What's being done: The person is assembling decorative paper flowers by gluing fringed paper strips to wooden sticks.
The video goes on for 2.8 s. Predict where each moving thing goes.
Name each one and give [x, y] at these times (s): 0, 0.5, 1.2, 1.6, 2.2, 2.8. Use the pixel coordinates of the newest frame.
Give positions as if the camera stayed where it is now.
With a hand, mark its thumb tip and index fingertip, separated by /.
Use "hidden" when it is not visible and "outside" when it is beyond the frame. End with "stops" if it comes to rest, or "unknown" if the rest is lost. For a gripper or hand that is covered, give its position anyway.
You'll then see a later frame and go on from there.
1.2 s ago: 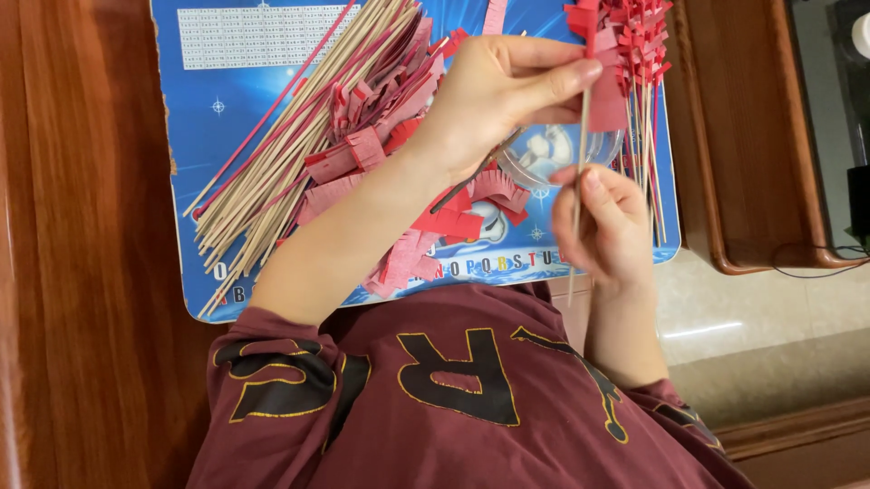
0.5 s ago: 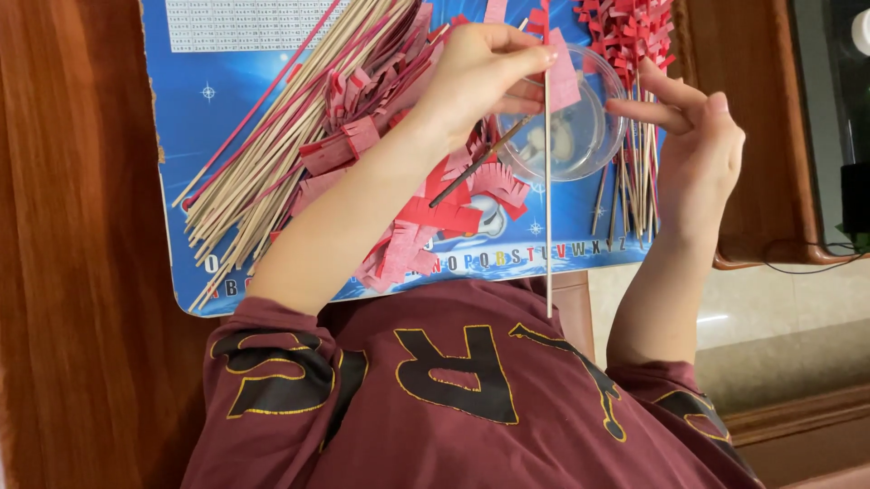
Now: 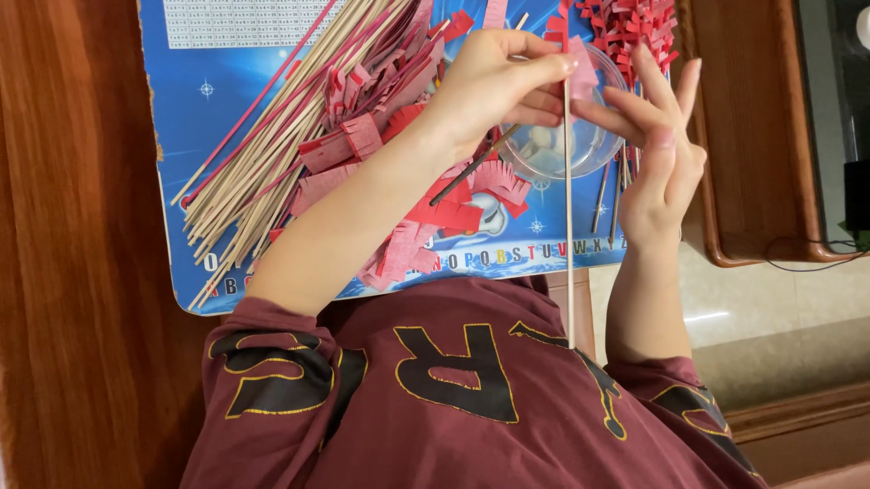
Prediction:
wooden stick with red fringed paper strip: [567, 147] [563, 130] [558, 131] [563, 117] [571, 92] [594, 99]
left hand: [565, 58]/[567, 61] [553, 34]/[557, 41] [547, 38]/[555, 44] [551, 32]/[559, 35] [549, 10]/outside [577, 45]/[607, 40]
right hand: [668, 125]/[610, 87] [655, 168]/[629, 134] [649, 172]/[642, 138] [655, 159]/[639, 148] [577, 160]/[581, 144] [592, 173]/[595, 154]

